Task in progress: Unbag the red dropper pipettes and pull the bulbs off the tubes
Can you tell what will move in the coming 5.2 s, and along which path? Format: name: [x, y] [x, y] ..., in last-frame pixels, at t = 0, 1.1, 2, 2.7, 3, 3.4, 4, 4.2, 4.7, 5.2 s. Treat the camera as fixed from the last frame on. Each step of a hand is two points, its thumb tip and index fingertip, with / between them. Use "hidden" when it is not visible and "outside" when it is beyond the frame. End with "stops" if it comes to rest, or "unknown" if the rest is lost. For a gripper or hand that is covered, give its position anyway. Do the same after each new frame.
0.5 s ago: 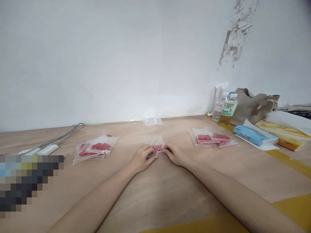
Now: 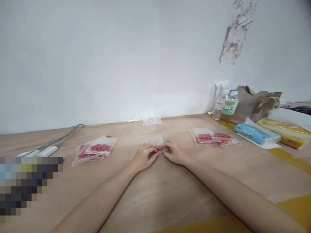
clear zip bag: [157, 144] [153, 143] [156, 148] [157, 154] [157, 153] [154, 153] [155, 153] [155, 152] [155, 151] [150, 150]
bunch of three red-bulb pipettes: hidden hidden hidden hidden hidden hidden hidden [157, 151] [157, 153] [182, 129]
left hand: [158, 153]/[159, 153] [154, 150]/[157, 153] [153, 153]/[155, 152] [153, 156]/[154, 152] [156, 160]/[156, 149] [154, 158]/[154, 150] [155, 158]/[155, 148] [154, 158]/[154, 146] [154, 157]/[155, 148] [148, 156]/[148, 146]
right hand: [164, 151]/[161, 150] [157, 149]/[157, 151] [167, 147]/[163, 146] [163, 149]/[161, 147] [162, 157]/[161, 147] [159, 156]/[154, 150] [157, 157]/[156, 154] [159, 150]/[156, 148] [159, 152]/[157, 151] [184, 130]/[182, 130]

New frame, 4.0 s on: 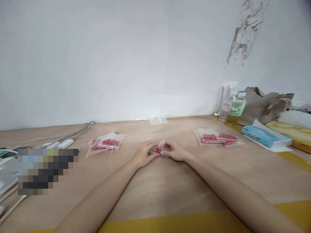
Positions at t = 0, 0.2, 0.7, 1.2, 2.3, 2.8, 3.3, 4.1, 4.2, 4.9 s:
bunch of three red-bulb pipettes: hidden [162, 146] [162, 148] [186, 128] [181, 136] stops
pair of red-bulb pipettes: hidden hidden hidden [154, 149] [154, 149] [155, 148] [156, 148] [161, 155] [160, 155] [163, 153]
left hand: [160, 154]/[160, 145] [159, 154]/[159, 142] [159, 153]/[160, 145] [153, 151]/[153, 143] [153, 151]/[155, 143] [154, 150]/[156, 144] [155, 150]/[156, 143] [160, 158]/[164, 149] [160, 156]/[164, 148] [159, 160]/[162, 148]
right hand: [161, 152]/[161, 150] [163, 147]/[161, 145] [163, 148]/[162, 148] [188, 129]/[186, 129] [180, 139]/[179, 137] [189, 134]/[190, 133] [181, 137]/[180, 137] [166, 158]/[161, 153] [165, 159]/[162, 156] [165, 158]/[166, 154]

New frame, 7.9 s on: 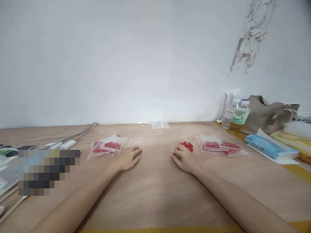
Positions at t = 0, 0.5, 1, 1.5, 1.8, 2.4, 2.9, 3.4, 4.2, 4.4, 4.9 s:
clear zip bag: [114, 143] [114, 144] [151, 145] [159, 149] [158, 148] [159, 146] [159, 146] [158, 146] [158, 147] [158, 152] [163, 161]
left hand: [141, 157]/[143, 152] [115, 144]/[107, 139] [151, 142]/[147, 142] [137, 153]/[137, 150] [158, 158]/[158, 155] [160, 155]/[161, 155] [161, 156]/[161, 157] [160, 154]/[160, 156] [156, 150]/[157, 152] [153, 146]/[154, 147] [157, 166]/[161, 157]
right hand: [173, 156]/[173, 158] [173, 156]/[174, 159] [173, 156]/[173, 158] [170, 158]/[164, 150] [167, 157]/[161, 150] [164, 154]/[162, 155] [164, 155]/[161, 156] [164, 154]/[162, 155] [161, 157]/[159, 159] [164, 162]/[163, 163] [169, 157]/[167, 156]

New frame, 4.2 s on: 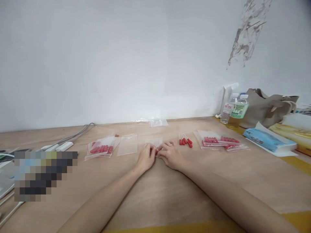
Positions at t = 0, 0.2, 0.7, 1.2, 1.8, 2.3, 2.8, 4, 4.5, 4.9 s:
clear zip bag: [156, 146] [156, 150] [161, 159] [158, 158] [157, 158] [154, 157] [153, 157] [153, 161] [155, 160] [157, 160]
pair of red-bulb pipettes: hidden hidden hidden hidden [161, 155] [175, 138] stops
bunch of three red-bulb pipettes: hidden hidden hidden hidden hidden [153, 155] [153, 156] [157, 158] [164, 154] [176, 154]
left hand: [155, 148]/[156, 150] [151, 145]/[153, 145] [156, 164]/[160, 155] [153, 160]/[155, 154] [151, 159]/[153, 156] [147, 162]/[150, 153] [147, 163]/[151, 153] [150, 165]/[153, 153] stops
right hand: [159, 154]/[158, 157] [163, 160]/[162, 161] [168, 154]/[166, 153] [163, 162]/[160, 155] [163, 160]/[162, 157] [180, 134]/[180, 132] [176, 144]/[173, 144] [160, 164]/[160, 158] [164, 159]/[164, 156] [181, 150]/[182, 149]

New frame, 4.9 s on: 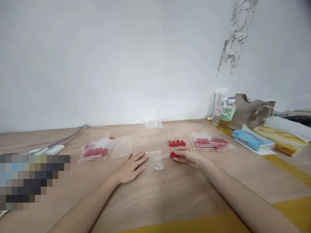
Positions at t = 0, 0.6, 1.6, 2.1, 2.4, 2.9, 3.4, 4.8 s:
clear zip bag: [152, 161] [153, 159] [124, 146] [124, 148] stops
clear zip bag: [96, 150] [96, 150] [96, 150] [98, 145] [115, 144] [146, 143] [150, 152] [152, 152]
bunch of three red-bulb pipettes: [171, 155] [172, 141] stops
left hand: [145, 167]/[149, 156] [153, 167]/[157, 157] [121, 144]/[123, 145] [106, 147]/[103, 149] unknown
right hand: [175, 151]/[176, 150] [175, 143]/[174, 141] [174, 146]/[172, 146] [173, 148]/[171, 149] [172, 149]/[171, 150] [172, 150]/[170, 151] [161, 163]/[158, 158] [162, 158]/[160, 160]

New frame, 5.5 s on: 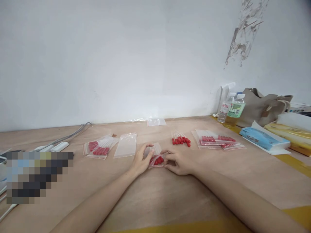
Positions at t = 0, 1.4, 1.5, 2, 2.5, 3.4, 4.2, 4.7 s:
clear zip bag: [155, 156] [156, 163] stops
pair of red-bulb pipettes: hidden hidden [159, 158] [162, 158] [168, 153] [175, 140] stops
single red-bulb pipette: hidden hidden hidden hidden [162, 159] [162, 159] [170, 153] [192, 138]
left hand: [153, 151]/[154, 148] [149, 167]/[151, 157] [149, 167]/[150, 157] [149, 166]/[149, 158] [148, 166]/[148, 158] [148, 166]/[148, 159] [149, 166]/[152, 158] [148, 167]/[152, 158]
right hand: [166, 164]/[166, 167] [163, 164]/[162, 158] [163, 163]/[162, 159] [167, 162]/[164, 158] [171, 156]/[170, 152] [175, 142]/[172, 142] [176, 149]/[176, 149] [190, 139]/[191, 140]

